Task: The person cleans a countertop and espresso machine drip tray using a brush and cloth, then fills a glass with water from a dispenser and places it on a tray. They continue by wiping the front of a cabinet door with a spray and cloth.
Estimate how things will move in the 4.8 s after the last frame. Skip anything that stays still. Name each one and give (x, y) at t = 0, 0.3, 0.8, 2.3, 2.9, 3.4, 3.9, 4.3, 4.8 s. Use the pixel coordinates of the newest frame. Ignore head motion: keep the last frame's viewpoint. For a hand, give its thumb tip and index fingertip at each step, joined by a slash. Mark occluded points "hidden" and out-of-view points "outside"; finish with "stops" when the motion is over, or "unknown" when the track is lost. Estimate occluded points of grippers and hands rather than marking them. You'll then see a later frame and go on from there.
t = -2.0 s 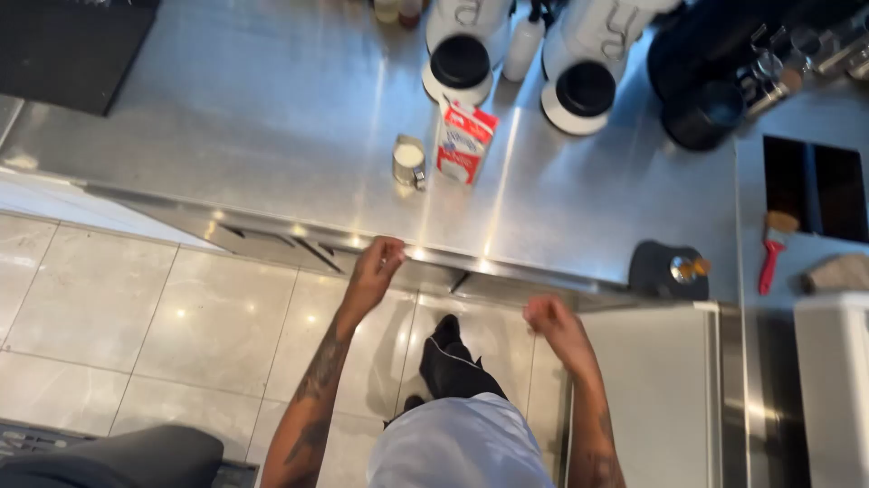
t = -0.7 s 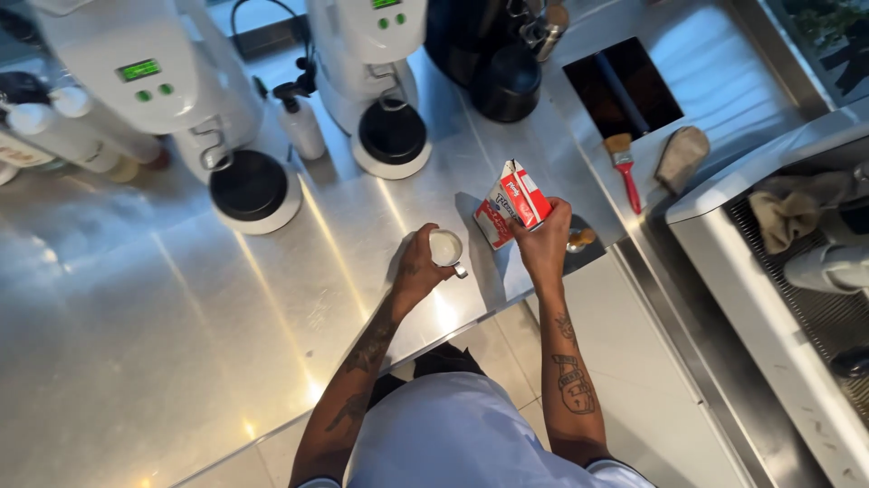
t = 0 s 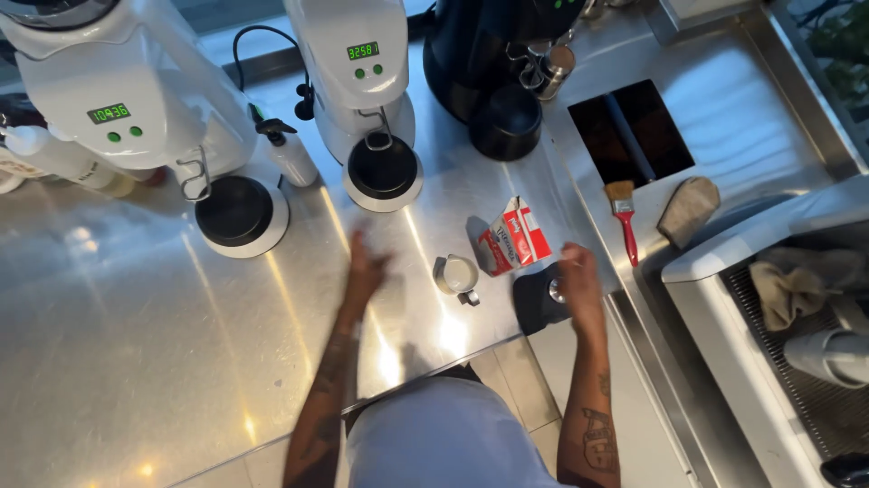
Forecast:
red-handled brush: (623, 217) (627, 216) (600, 162) (629, 179) (642, 139) (740, 92) (759, 78) (785, 70) (791, 74)
beige cleaning cloth: (688, 210) (688, 210) (688, 210) (688, 210) (688, 210) (664, 155) (656, 236) (673, 231) (714, 198)
left hand: (385, 256)/(355, 227) (329, 224)/(301, 208) (383, 293)/(367, 278) (450, 309)/(450, 311) (665, 269)/(649, 270) (660, 175)/(664, 167) (656, 229)/(648, 233) (663, 231)/(689, 225) (708, 216)/(727, 206)
right hand: (567, 257)/(569, 248) (619, 251)/(634, 240) (634, 163)/(624, 154) (645, 188)/(640, 184) (664, 153)/(662, 144) (752, 116)/(758, 109) (765, 107)/(770, 96) (792, 103)/(795, 93) (793, 109)/(797, 100)

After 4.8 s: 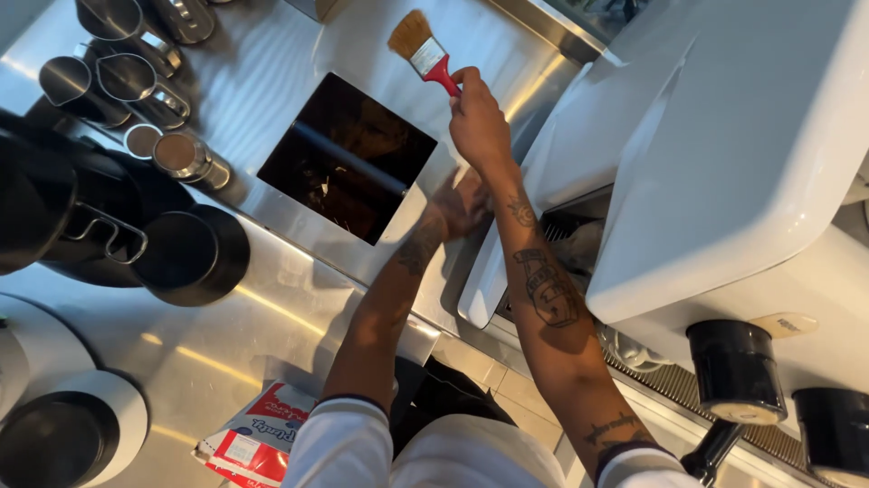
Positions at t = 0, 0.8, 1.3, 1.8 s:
red-handled brush: (429, 60) (386, 144) (307, 209) (303, 229)
beige cleaning cloth: (471, 194) (471, 222) (481, 201) (455, 207)
left hand: (481, 209)/(493, 185) (388, 180)/(389, 184) (295, 231)/(294, 236) (297, 254)/(286, 251)
right hand: (458, 103)/(456, 87) (386, 197)/(392, 181) (450, 181)/(485, 178) (409, 183)/(450, 181)

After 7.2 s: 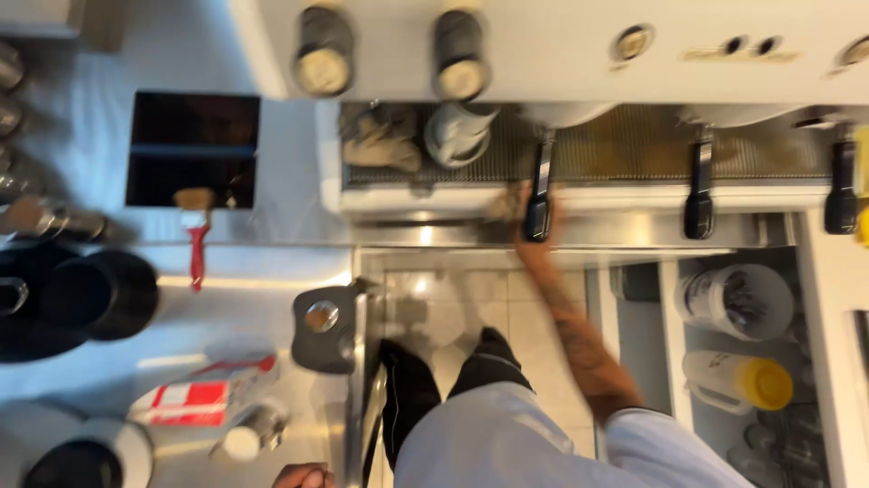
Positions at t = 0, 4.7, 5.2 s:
right hand: (516, 207)/(533, 192) outside outside

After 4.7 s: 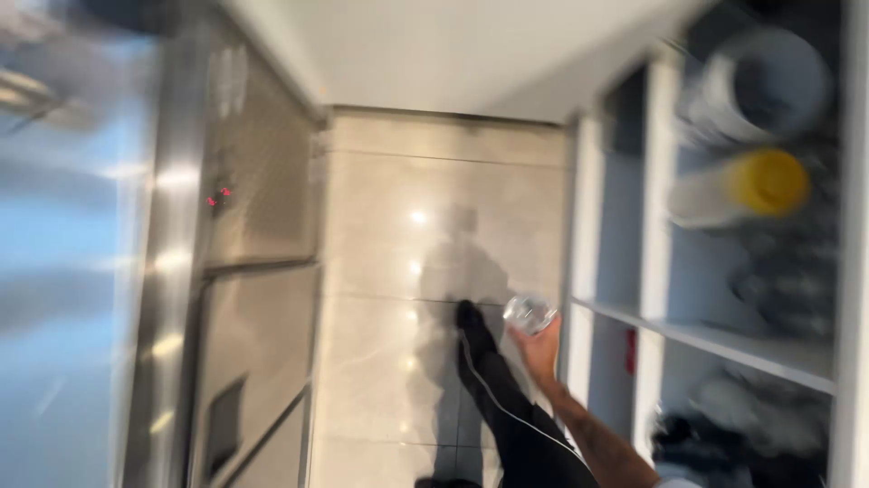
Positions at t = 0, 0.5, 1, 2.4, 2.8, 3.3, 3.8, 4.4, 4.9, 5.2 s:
clear drinking glass: (530, 314) outside outside outside outside stops
right hand: (500, 328)/(538, 313) outside outside unknown

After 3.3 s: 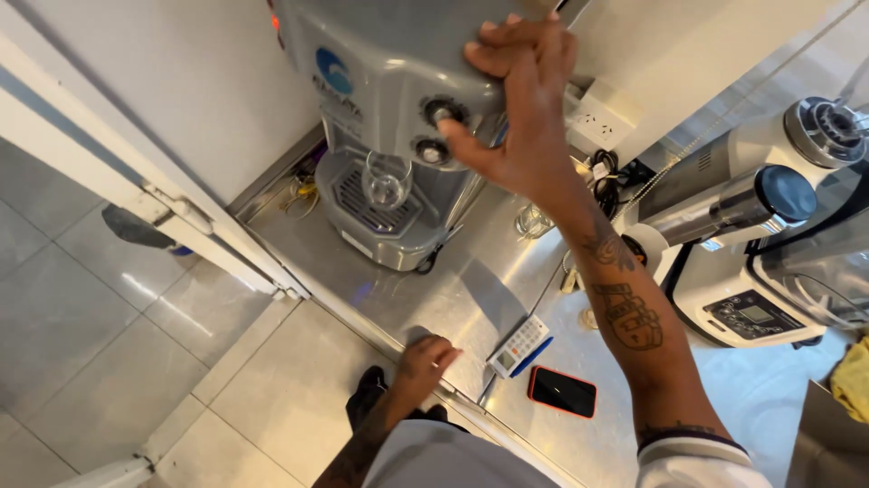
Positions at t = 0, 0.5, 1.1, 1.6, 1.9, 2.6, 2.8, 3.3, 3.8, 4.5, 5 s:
left hand: (461, 351)/(448, 360) (408, 321)/(396, 330) (411, 316)/(397, 318) (418, 288)/(406, 299) (416, 287)/(407, 298) (412, 292)/(406, 302) (397, 306)/(383, 315) (308, 282)/(289, 266) (289, 284)/(272, 260) (291, 282)/(311, 265) (290, 283)/(311, 266)
right hand: (442, 119)/(475, 50) (441, 116)/(474, 60) (440, 118)/(474, 52) (437, 116)/(474, 51) (433, 116)/(471, 54) (438, 119)/(474, 50) (428, 121)/(467, 49) (370, 94)/(404, 22) (367, 106)/(410, 40) (349, 93)/(391, 24) (345, 91)/(384, 27)

